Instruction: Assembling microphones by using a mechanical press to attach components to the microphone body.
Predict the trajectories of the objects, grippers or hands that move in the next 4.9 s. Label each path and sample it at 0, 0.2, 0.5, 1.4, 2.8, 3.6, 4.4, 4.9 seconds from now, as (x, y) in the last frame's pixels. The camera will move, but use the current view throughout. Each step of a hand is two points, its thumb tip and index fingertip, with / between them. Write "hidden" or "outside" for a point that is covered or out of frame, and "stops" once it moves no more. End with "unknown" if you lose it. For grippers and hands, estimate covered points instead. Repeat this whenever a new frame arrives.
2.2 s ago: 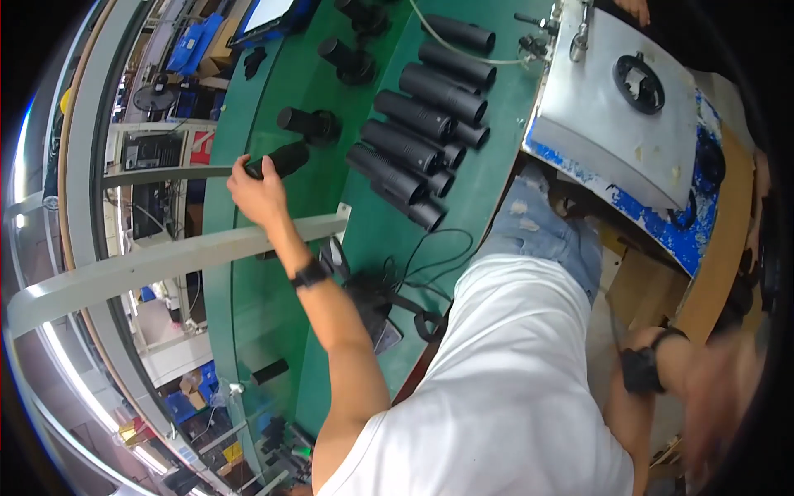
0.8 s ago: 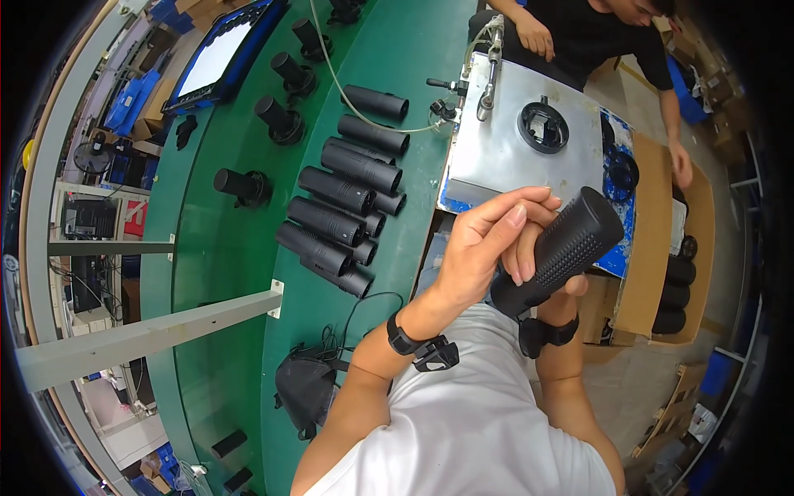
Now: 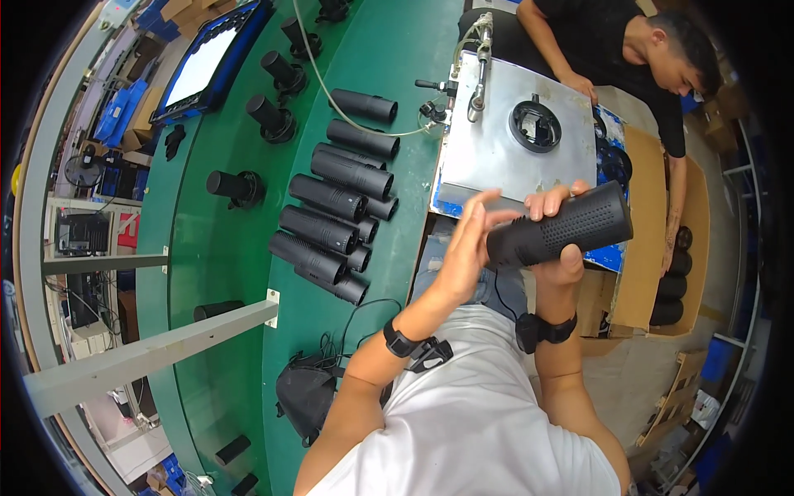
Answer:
black perforated microphone body: (558, 227) (567, 230) (558, 238) (557, 123) (638, 90) (270, 196) (247, 175) (247, 175)
black perforated microphone body: (218, 311) (218, 311) (218, 311) (218, 311) (218, 311) (218, 311) (268, 249) (554, 253)
left hand: (474, 202)/(500, 190) (487, 202)/(511, 198) (505, 190)/(522, 211) (421, 79)/(410, 73) (395, 68)/(377, 57) (271, 294)/(249, 287) (278, 225)/(262, 195) (415, 236)/(429, 238)
right hand: (567, 256)/(570, 180) (575, 263)/(585, 183) (608, 287)/(617, 213) (539, 98)/(552, 90) (671, 98)/(653, 68) (248, 218)/(238, 186) (353, 251)/(332, 187) (562, 245)/(551, 209)

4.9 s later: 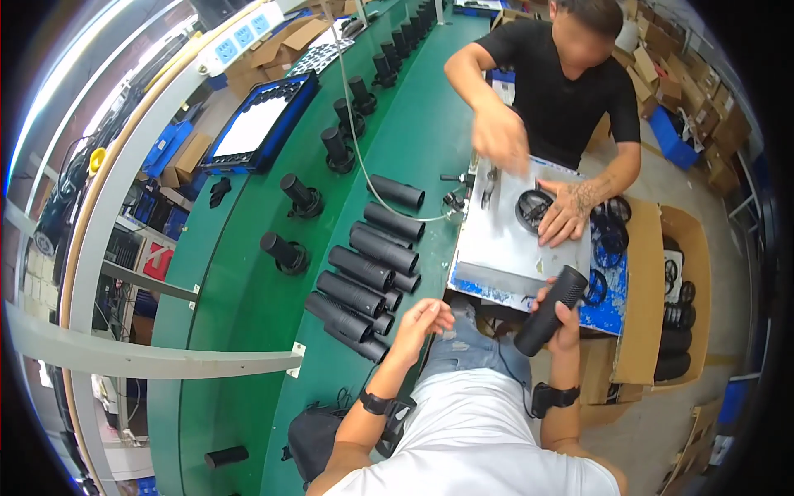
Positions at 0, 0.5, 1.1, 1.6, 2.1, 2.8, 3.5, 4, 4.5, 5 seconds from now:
black perforated microphone body: (550, 311) (550, 317) (557, 316) (564, 284) (582, 209) (550, 198) (552, 198) (550, 199) (364, 169) (274, 266)
left hand: (435, 302)/(446, 305) (468, 291)/(482, 301) (494, 300)/(489, 299) (535, 315)/(536, 273) (525, 258)/(525, 241) (491, 270)/(491, 256) (452, 166)/(447, 161) (446, 174)/(438, 180) (377, 196)/(341, 142) (274, 252)/(253, 259)
right hand: (557, 304)/(549, 277) (555, 312)/(551, 288) (564, 311)/(561, 284) (585, 282)/(584, 251) (611, 210)/(613, 183) (537, 182)/(551, 175) (545, 190)/(547, 174) (543, 186)/(547, 173) (378, 178)/(387, 127) (398, 255)/(402, 229)

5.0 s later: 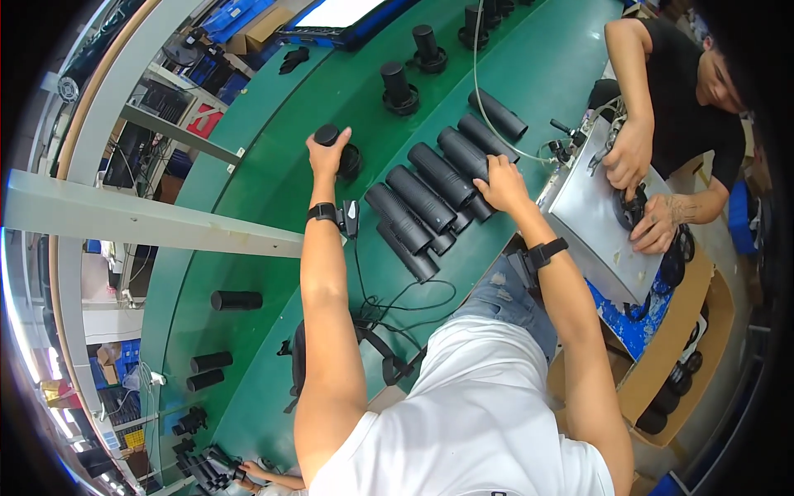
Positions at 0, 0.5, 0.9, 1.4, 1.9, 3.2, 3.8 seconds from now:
black perforated microphone body: (466, 156) (575, 197) (625, 285) (662, 291) (674, 248) (645, 202) (652, 192)
left hand: (345, 133)/(317, 134) (553, 250)/(549, 188) (593, 287)/(597, 260) (585, 280)/(590, 270) (579, 274)/(583, 270) (574, 122)/(569, 116) (562, 117)/(553, 111)
right hand: (480, 182)/(493, 158) (593, 223)/(582, 186) (666, 332)/(672, 279) (682, 315)/(695, 287) (695, 283)/(707, 253) (640, 186)/(647, 181) (668, 186)/(674, 177)

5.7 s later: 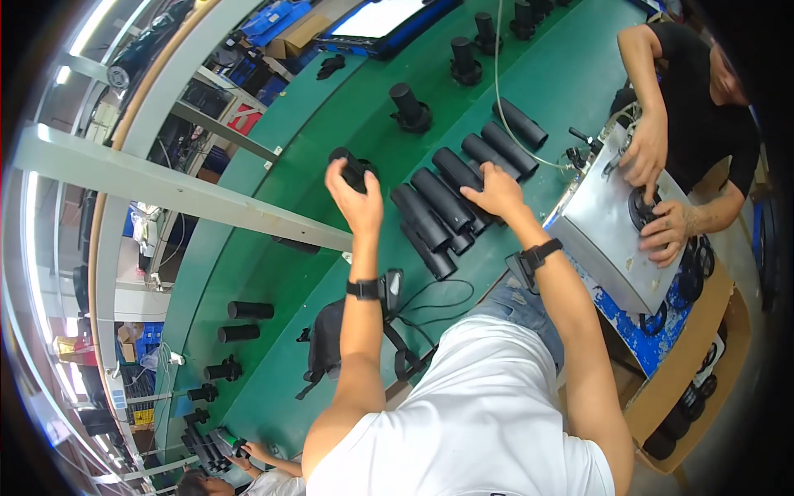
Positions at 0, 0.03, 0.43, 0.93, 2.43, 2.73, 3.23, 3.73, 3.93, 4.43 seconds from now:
black perforated microphone body: (462, 180) (462, 180) (512, 177) (633, 298) (659, 206) (659, 207) (696, 203) (404, 127) (324, 151) (367, 157)
left hand: (364, 172)/(336, 160) (370, 177)/(345, 163) (508, 236)/(487, 193) (586, 308)/(599, 251) (585, 132)/(581, 122) (582, 137)/(568, 137) (577, 119)/(567, 106) (436, 141)/(402, 118) (335, 136)/(308, 143) (344, 136)/(320, 140)
right hand: (473, 190)/(490, 172) (468, 190)/(488, 173) (507, 201)/(515, 188) (648, 348)/(670, 306) (654, 196)/(663, 187) (654, 194)/(664, 191) (722, 213)/(724, 192) (566, 228)/(570, 188) (582, 244)/(579, 226) (603, 274)/(604, 262)

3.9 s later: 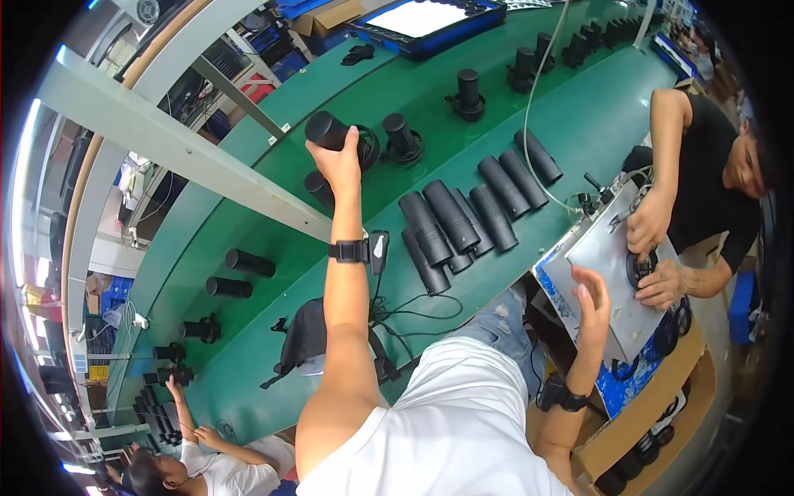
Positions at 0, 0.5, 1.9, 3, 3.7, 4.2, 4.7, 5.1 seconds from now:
black perforated microphone body: (341, 139) (422, 124) stops
black perforated microphone body: (319, 188) (319, 188) (639, 335) (655, 260) (710, 267) (519, 174) (374, 164) (389, 143)
left hand: (358, 126)/(326, 127) (363, 127)/(336, 126) (589, 304)/(592, 308) (600, 175)/(595, 165) (608, 133)/(611, 117) (531, 198)/(512, 148) (380, 155)/(358, 144) (372, 146)/(362, 138)
right hand: (581, 289)/(580, 271) (590, 319)/(593, 307) (664, 352)/(674, 306) (653, 247)/(668, 251) (718, 265)/(720, 271) (582, 235)/(593, 187) (564, 298)/(565, 285) (555, 315)/(553, 307)

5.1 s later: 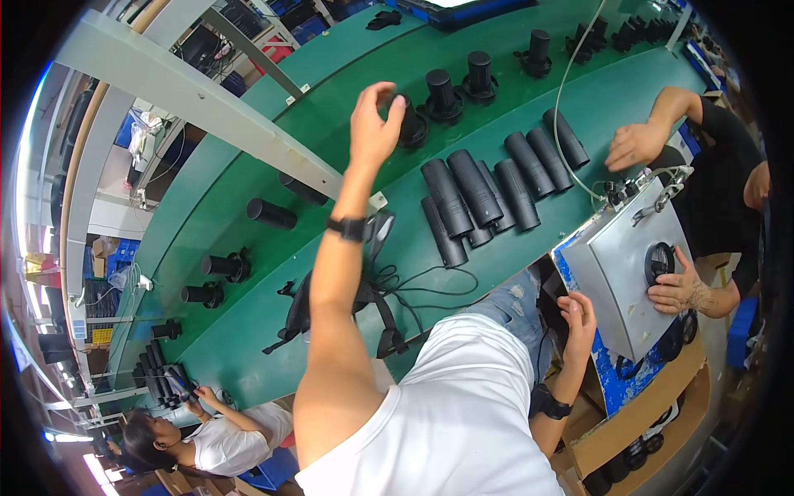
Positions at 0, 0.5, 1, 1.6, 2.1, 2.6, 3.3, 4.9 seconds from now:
black perforated microphone body: (304, 188) (313, 182) (337, 278) (627, 308) (682, 274) (670, 269) (669, 274) (410, 111)
left hand: (405, 106)/(393, 98) (302, 157)/(283, 141) (338, 234)/(342, 232) (598, 313)/(612, 288) (588, 308)/(591, 311) (598, 299)/(602, 301) (626, 173)/(621, 163) (438, 107)/(414, 90)
right hand: (573, 302)/(571, 294) (569, 292)/(565, 284) (551, 293)/(543, 277) (651, 326)/(655, 285) (697, 264)/(710, 259) (675, 246)/(690, 252) (678, 261)/(688, 256) (580, 237)/(586, 214)

